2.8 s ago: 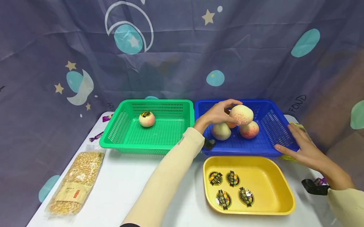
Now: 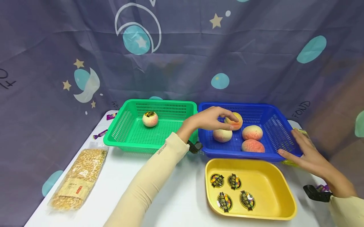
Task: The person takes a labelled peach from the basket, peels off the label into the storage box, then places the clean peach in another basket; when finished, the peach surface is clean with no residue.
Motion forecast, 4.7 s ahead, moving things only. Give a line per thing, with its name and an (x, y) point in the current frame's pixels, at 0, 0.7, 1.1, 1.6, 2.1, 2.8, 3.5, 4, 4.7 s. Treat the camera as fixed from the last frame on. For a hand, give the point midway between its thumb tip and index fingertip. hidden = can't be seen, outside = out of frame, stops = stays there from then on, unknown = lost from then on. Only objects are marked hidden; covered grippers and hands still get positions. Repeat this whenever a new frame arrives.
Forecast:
left hand: (241, 126) (173, 121) (132, 127) (125, 130) stops

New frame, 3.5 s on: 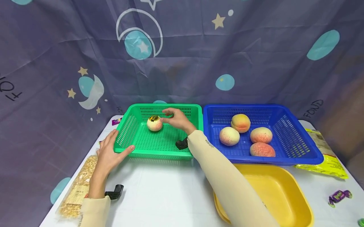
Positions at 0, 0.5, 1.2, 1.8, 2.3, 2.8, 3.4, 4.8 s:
pale pink-blushed peach: (155, 124) (155, 124) (155, 123) (155, 126) (153, 128) (152, 119) (167, 121) (191, 191)
round black and yellow label: (154, 118) (154, 118) (154, 118) (155, 122) (153, 125) (151, 115) (165, 117) (189, 185)
left hand: (129, 138) (129, 138) (129, 138) (129, 138) (129, 138) (129, 137) (129, 138) (166, 167)
right hand: (166, 115) (161, 117) (156, 120) (156, 124) (154, 129) (153, 120) (165, 123) (191, 193)

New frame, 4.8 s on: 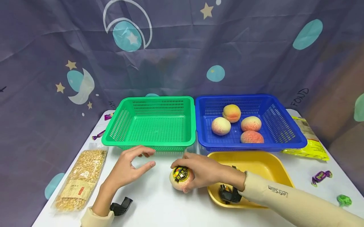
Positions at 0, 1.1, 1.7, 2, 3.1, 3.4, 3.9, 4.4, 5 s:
round black and yellow label: (181, 173) (187, 172) (185, 176) (184, 175) (201, 164) (225, 161) (251, 171) (251, 174) (251, 174)
left hand: (159, 158) (184, 176) (189, 179) (189, 178) stops
right hand: (183, 181) (188, 169) (193, 169) (192, 171) (208, 158) (233, 159) (259, 170) (258, 174) (264, 172)

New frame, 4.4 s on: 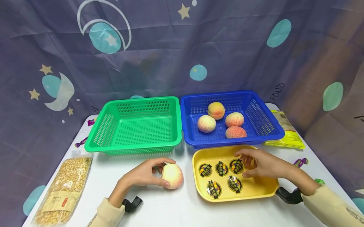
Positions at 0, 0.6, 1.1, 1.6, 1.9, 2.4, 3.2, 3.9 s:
pale pink-blushed peach: (172, 177) (172, 176) (171, 176) (181, 139) (195, 113) (217, 103) (223, 118) (221, 122)
left hand: (177, 176) (177, 175) (176, 174) (185, 138) (199, 111) (223, 100) (231, 117) (230, 121)
right hand: (243, 167) (248, 165) (268, 135) (266, 121) (268, 123) stops

